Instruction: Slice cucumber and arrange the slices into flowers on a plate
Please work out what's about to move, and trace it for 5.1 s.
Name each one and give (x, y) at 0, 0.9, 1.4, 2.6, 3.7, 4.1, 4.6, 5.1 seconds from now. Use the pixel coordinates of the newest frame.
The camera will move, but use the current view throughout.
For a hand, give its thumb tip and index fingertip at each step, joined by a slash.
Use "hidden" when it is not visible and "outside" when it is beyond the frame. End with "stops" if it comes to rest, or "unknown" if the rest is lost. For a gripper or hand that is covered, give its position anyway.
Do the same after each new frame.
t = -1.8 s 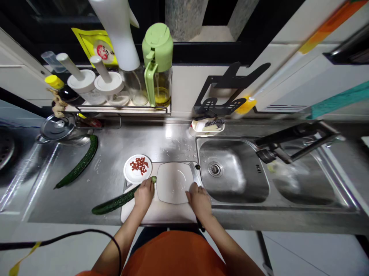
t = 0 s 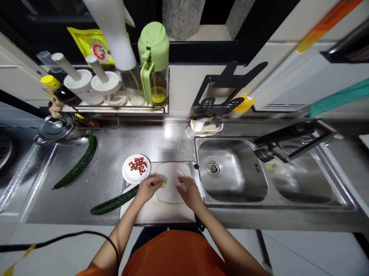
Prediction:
thin cucumber slice: (163, 183) (171, 185) (174, 177) (173, 166) stops
left hand: (163, 183)/(163, 182) (172, 181)/(171, 181) (173, 174)/(173, 173) (172, 167)/(172, 166) (171, 167)/(172, 165) (156, 172)/(158, 168) (151, 182)/(151, 176) (151, 182)/(151, 181)
right hand: (179, 186)/(178, 179) (175, 185)/(172, 186) (178, 178)/(175, 180) (177, 173)/(175, 170) (177, 177)/(174, 169) (181, 184)/(176, 176) (180, 187)/(174, 180) (180, 188)/(174, 182)

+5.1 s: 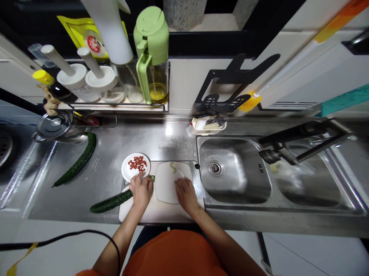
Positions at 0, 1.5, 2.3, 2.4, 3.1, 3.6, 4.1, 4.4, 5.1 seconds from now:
thin cucumber slice: (152, 178) (171, 183) (173, 170) stops
left hand: (150, 181)/(150, 180) (171, 177)/(171, 182) (171, 172)/(171, 173) (170, 171)/(171, 171) (169, 169)/(171, 166) (169, 169)/(171, 167) (169, 170)/(172, 170) (157, 174)/(159, 172) (149, 183)/(149, 178)
right hand: (179, 188)/(174, 182) (173, 182)/(171, 183) (178, 170)/(176, 173) (178, 168)/(175, 171) (176, 166)/(175, 166) (176, 167)/(175, 167) (177, 170)/(175, 168) (181, 176)/(178, 175) (178, 191)/(176, 192)

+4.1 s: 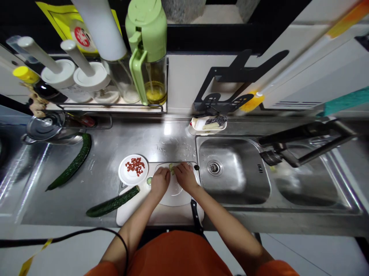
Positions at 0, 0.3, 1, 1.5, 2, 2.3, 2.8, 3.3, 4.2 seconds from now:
thin cucumber slice: hidden hidden (150, 181) (150, 181) (169, 188) (171, 189) (175, 190) (183, 183) (186, 181)
left hand: (168, 172)/(170, 171) (155, 176)/(157, 174) (147, 185)/(147, 181) (147, 185)/(147, 184) (167, 191)/(166, 189) (171, 188)/(170, 188) (175, 188)/(173, 185) (180, 184)/(181, 184) (183, 184)/(184, 183)
right hand: (176, 171)/(174, 170) (180, 178)/(177, 177) (177, 194)/(174, 195) (176, 195)/(172, 195) (172, 188)/(170, 182) (173, 188)/(174, 189) (177, 192)/(176, 193) (188, 181)/(187, 183) (190, 180)/(188, 182)

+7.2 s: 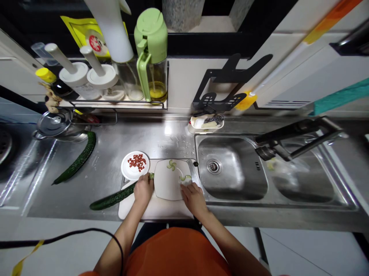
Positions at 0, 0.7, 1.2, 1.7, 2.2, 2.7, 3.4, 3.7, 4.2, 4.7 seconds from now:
thin cucumber slice: (152, 176) (152, 176) (152, 176) (152, 176) (174, 186) (181, 190) (185, 178) stops
left hand: (151, 178)/(149, 174) (149, 178)/(148, 179) (150, 179)/(150, 175) (150, 179)/(150, 180) (175, 186)/(173, 184) (183, 186)/(181, 187) (183, 177)/(184, 176) (183, 174)/(185, 174) stops
right hand: (183, 190)/(180, 186) (182, 190)/(180, 186) (182, 191)/(179, 187) (182, 191)/(178, 189) (176, 185)/(174, 185) (184, 192)/(181, 192) (189, 183)/(186, 183) stops

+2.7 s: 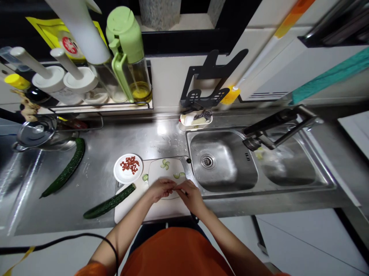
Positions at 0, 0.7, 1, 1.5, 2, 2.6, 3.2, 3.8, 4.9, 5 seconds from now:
thin cucumber slice: (175, 188) (179, 176) stops
thin cucumber slice: hidden hidden hidden hidden hidden hidden (146, 177) (146, 177) (163, 188) (164, 189)
left hand: (176, 184)/(175, 185) (176, 175)/(178, 174) (177, 172)/(179, 172) (177, 172)/(178, 172) (178, 172)/(178, 173) (154, 175)/(156, 174) (146, 180)/(144, 180) (145, 180)/(143, 176) (162, 183)/(163, 189) (163, 183)/(164, 189)
right hand: (178, 189)/(175, 191) (183, 180)/(180, 180) (183, 178)/(181, 179) (182, 178)/(181, 179) (182, 178)/(181, 178) (183, 184)/(180, 185) (173, 190)/(171, 193) (172, 191)/(171, 194) (166, 188)/(165, 190) (166, 188)/(165, 191)

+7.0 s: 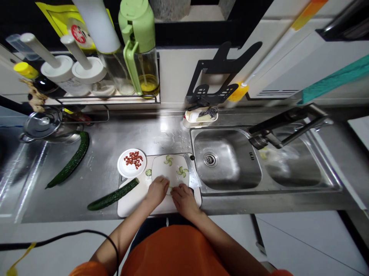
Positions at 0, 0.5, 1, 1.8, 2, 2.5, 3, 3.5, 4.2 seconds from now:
thin cucumber slice: hidden hidden (149, 172) (149, 172) (152, 174) (168, 178) (168, 181) (169, 182) (170, 187)
left hand: (168, 183)/(168, 185) (152, 177)/(154, 172) (148, 176)/(148, 169) (146, 176)/(147, 174) (150, 176)/(151, 175) (169, 180)/(169, 178) (167, 177)/(168, 181) (167, 183)/(166, 182) (166, 187)/(168, 188)
right hand: (174, 196)/(170, 194) (175, 196)/(172, 194) (174, 196)/(170, 195) (174, 193)/(170, 194) (175, 186)/(171, 187) (170, 179)/(169, 180) (169, 182)/(168, 183) (172, 183)/(170, 185) (172, 182)/(172, 185)

